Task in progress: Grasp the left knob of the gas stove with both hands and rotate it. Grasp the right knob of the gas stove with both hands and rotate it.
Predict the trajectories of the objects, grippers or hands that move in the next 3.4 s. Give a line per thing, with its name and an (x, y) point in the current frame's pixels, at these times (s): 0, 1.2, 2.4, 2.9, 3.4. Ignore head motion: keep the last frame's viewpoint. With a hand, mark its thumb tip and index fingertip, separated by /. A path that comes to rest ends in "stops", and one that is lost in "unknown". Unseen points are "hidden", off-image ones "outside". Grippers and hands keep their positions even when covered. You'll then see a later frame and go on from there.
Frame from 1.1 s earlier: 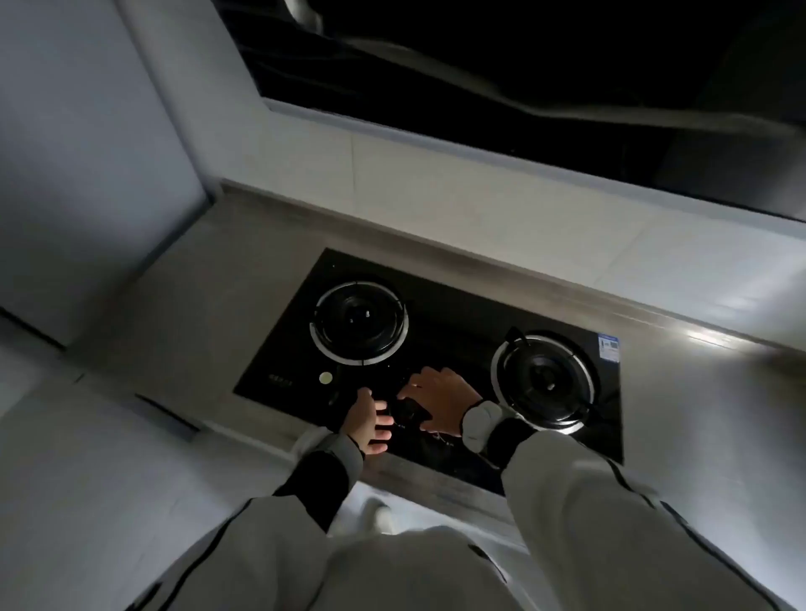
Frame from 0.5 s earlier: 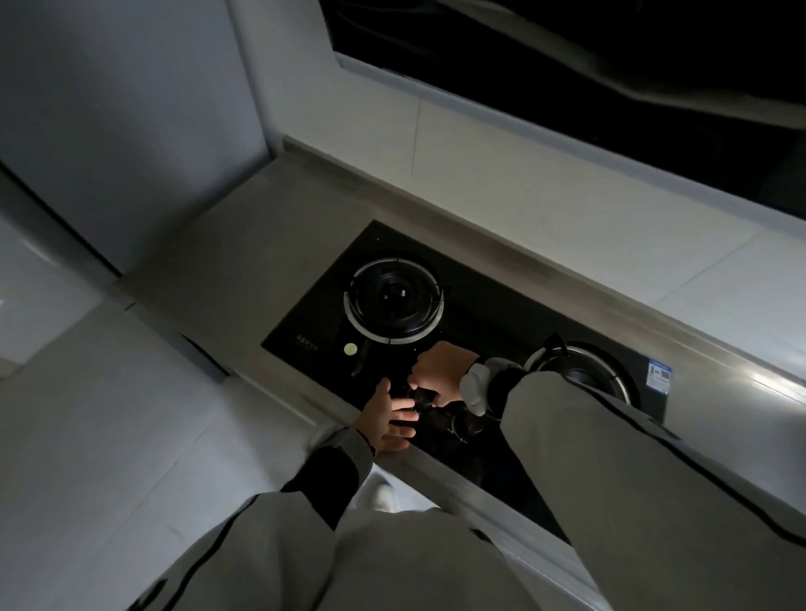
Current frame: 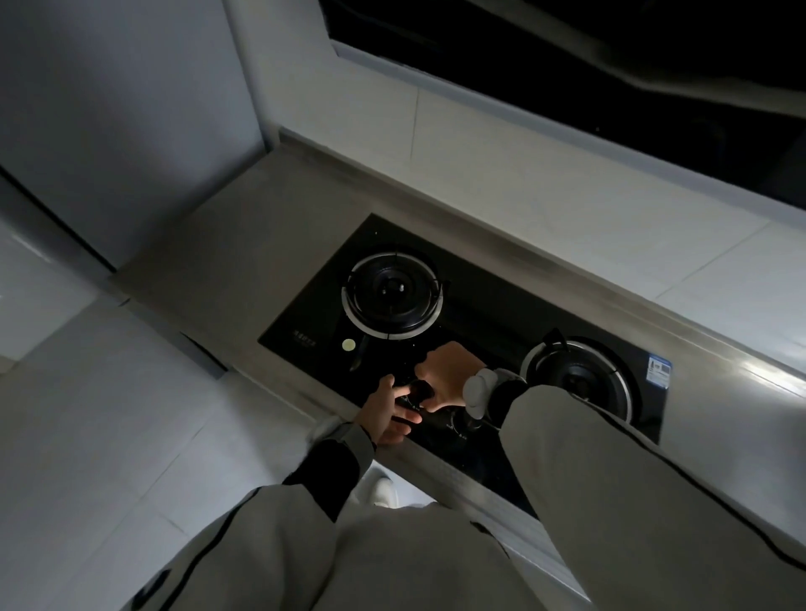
black stove knob: (463, 421) hidden (472, 422) (472, 423) (478, 413)
left hand: (391, 374)/(415, 392) (420, 361)/(420, 397) (448, 420)/(460, 412) (445, 420)/(462, 405) (445, 415)/(465, 404)
right hand: (422, 398)/(430, 377) (407, 376)/(437, 400) (464, 426)/(469, 398) (469, 429)/(477, 400) (454, 423)/(498, 424)

